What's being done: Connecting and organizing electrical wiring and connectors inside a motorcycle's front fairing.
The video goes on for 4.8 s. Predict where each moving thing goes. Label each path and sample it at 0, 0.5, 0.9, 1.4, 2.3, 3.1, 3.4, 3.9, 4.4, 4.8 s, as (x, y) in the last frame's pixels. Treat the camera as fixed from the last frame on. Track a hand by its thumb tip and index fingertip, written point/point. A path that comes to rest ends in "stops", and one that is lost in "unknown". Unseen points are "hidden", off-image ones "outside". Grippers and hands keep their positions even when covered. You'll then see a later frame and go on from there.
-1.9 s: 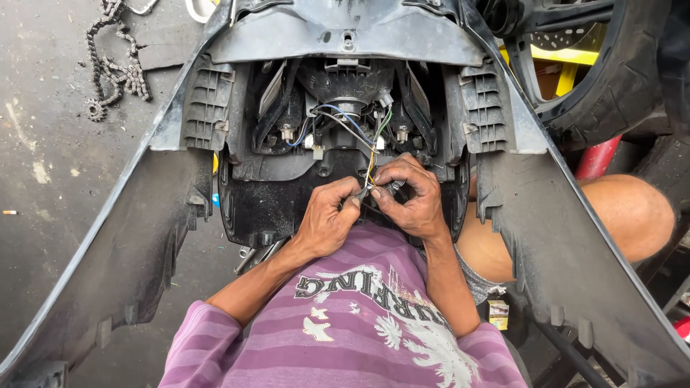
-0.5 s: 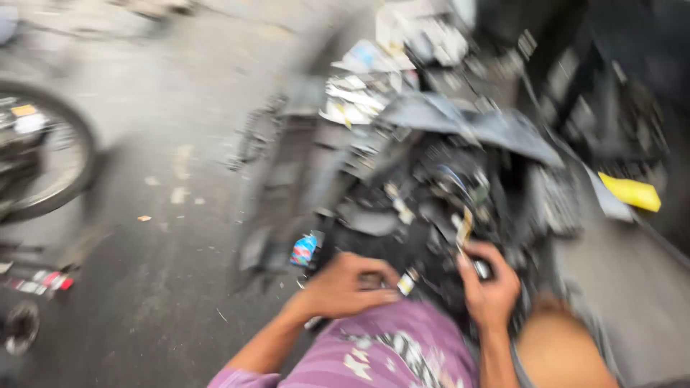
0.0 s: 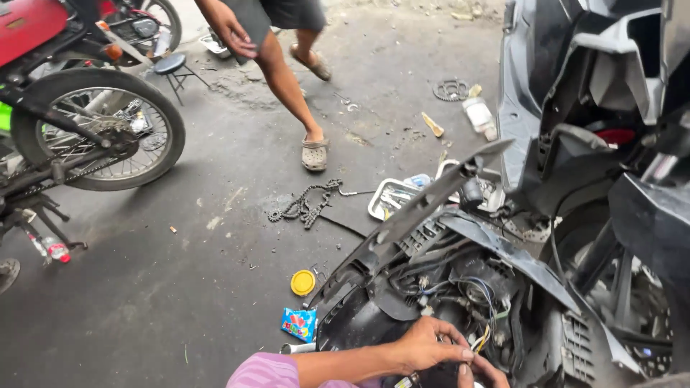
wire bundle with black taped connector: (474, 354) (478, 364) (462, 337) (468, 374) (460, 381) (470, 369) (469, 373) (470, 375) (470, 378) (472, 386)
left hand: (473, 353)/(464, 349) (473, 359)/(475, 361) (467, 318)/(471, 319) (472, 373)/(476, 359) (467, 370)/(464, 368) (482, 359)/(472, 348) (485, 352)/(477, 359) (478, 349)/(477, 355) (481, 352)/(485, 356) (482, 358)/(484, 364)
right hand: (465, 364)/(471, 354) (476, 339)/(465, 323) (465, 334)/(470, 326) (474, 376)/(481, 377) (466, 380)/(468, 381) (476, 361)/(481, 360) (478, 371)/(480, 368) (479, 369)/(478, 364) (474, 367)/(473, 367) (480, 377)/(476, 377)

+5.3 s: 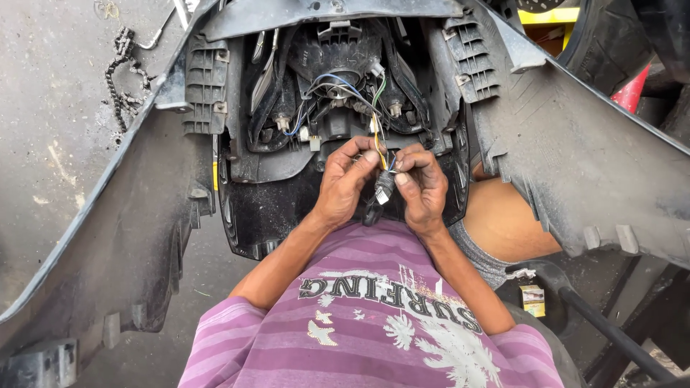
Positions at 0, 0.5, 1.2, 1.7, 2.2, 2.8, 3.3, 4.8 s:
wire bundle with black taped connector: (384, 181) (387, 173) (381, 171) (385, 175) (387, 175) (390, 173) (392, 173) (393, 161)
left hand: (377, 150)/(384, 148) (377, 180)/(378, 153) (382, 182)/(374, 161) (377, 185)/(376, 163) (374, 161)/(373, 172) (364, 160)/(377, 169) (378, 173)/(381, 167) (379, 174)/(376, 173)
right hand: (400, 172)/(402, 171) (399, 174)/(392, 148) (397, 181)/(398, 158) (407, 169)/(399, 161) (404, 173)/(396, 164) (392, 188)/(398, 165) (392, 187)/(400, 163) (407, 162)/(390, 142)

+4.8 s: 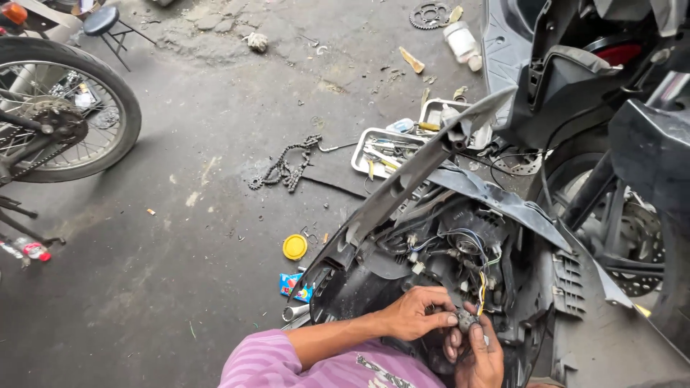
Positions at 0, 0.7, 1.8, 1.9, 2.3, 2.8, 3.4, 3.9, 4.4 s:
left hand: (456, 318)/(452, 318) (446, 323)/(430, 332) (313, 298)/(308, 280) (353, 345)/(354, 347) (468, 322)/(476, 314) (468, 329)/(467, 327) (469, 316)/(475, 317) (460, 318)/(464, 318) (465, 328)/(460, 300)
right hand: (477, 328)/(468, 306) (452, 328)/(464, 311) (478, 339)/(476, 321) (477, 339)/(476, 322) (478, 340)/(477, 322) (477, 337)/(476, 320) (476, 333)/(482, 321) (470, 320)/(480, 315) (464, 320)/(469, 320)

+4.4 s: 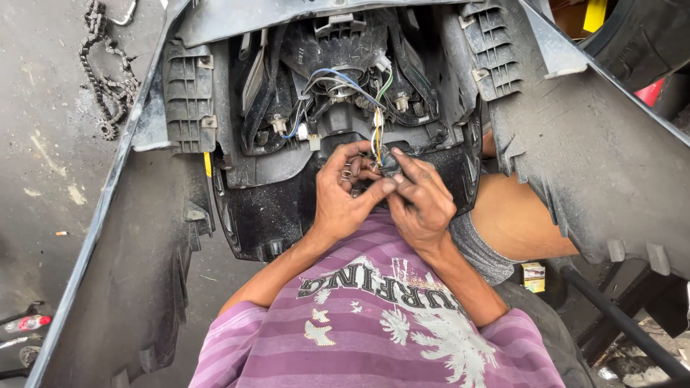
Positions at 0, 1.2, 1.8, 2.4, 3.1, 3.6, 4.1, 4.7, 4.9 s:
wire bundle with black taped connector: (387, 165) (398, 166) (402, 171) (398, 170) (395, 175) (398, 173) (394, 170) (388, 178) (374, 185)
left hand: (390, 181)/(373, 148) (394, 173)/(401, 158) (386, 171)/(399, 166) (401, 180)/(399, 170) (402, 194)/(401, 176) (396, 191)/(402, 170) (396, 184)/(402, 153) (384, 190)/(401, 172) (366, 192)/(385, 171)
right hand: (385, 175)/(390, 174) (413, 174)/(411, 177) (421, 172)/(423, 175) (414, 174)/(412, 174) (410, 182)/(407, 180) (423, 172)/(418, 176) (411, 174)/(414, 173) (410, 156)/(406, 155) (439, 150)/(434, 148)

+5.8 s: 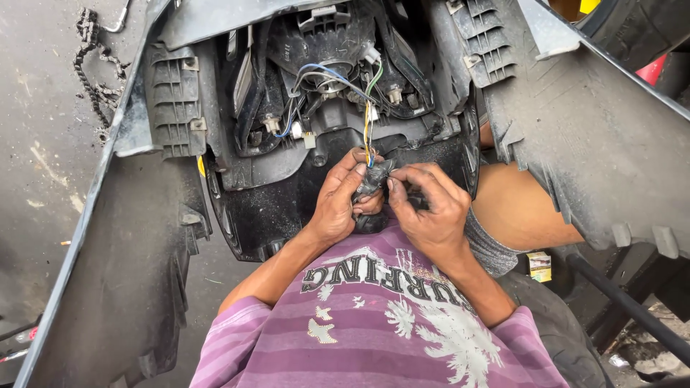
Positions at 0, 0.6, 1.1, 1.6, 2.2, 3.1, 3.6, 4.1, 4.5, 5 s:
wire bundle with black taped connector: (374, 176) (375, 173) (379, 175) (372, 157) (374, 158) (384, 155) (407, 159) (382, 161) (376, 158) (373, 152)
left hand: (363, 167)/(381, 160) (375, 183)/(373, 163) (377, 192)/(377, 152) (356, 166)/(382, 145) (358, 162)/(385, 144) (375, 172)/(382, 157) (390, 177)/(392, 152) (370, 180)/(372, 182) (366, 179)/(372, 183) (355, 173)/(353, 165)
right hand: (394, 177)/(394, 175) (444, 164)/(452, 163) (408, 188)/(413, 193) (409, 171)/(407, 166) (388, 167)/(387, 161) (402, 155)/(401, 155) (429, 165)/(426, 168) (402, 150)/(394, 146) (398, 152)/(388, 142) (383, 150)/(374, 131)

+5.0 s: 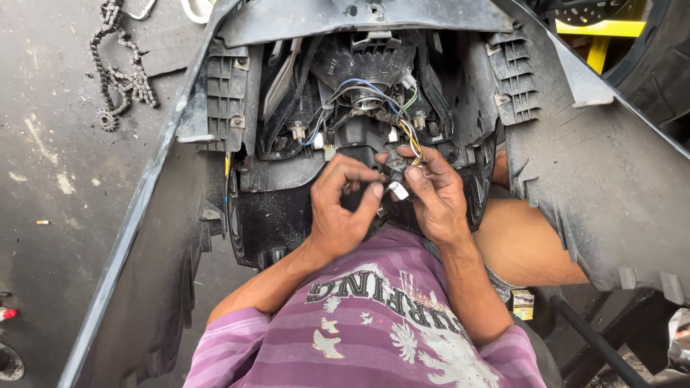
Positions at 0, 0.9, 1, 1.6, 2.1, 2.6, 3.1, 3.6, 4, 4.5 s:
wire bundle with black taped connector: (397, 168) (400, 181) (399, 180) (405, 183) (407, 180) (407, 183) (403, 185) (403, 191) (394, 192) (393, 191)
left hand: (381, 186)/(379, 178) (390, 180)/(386, 146) (394, 182)/(395, 160) (405, 185)/(403, 171) (401, 178)/(399, 165) (403, 174)/(396, 166) (394, 178)/(395, 170) (397, 190)/(397, 172) (399, 199)/(404, 176) (386, 217)/(394, 167)
right hand: (408, 167)/(400, 148) (414, 171)/(416, 146) (415, 176)/(418, 158) (402, 191)/(413, 177) (415, 196)/(424, 176) (418, 191)/(417, 195) (423, 187)/(423, 190) (418, 185)/(419, 186) (388, 195)/(391, 197) (398, 197)/(392, 191)

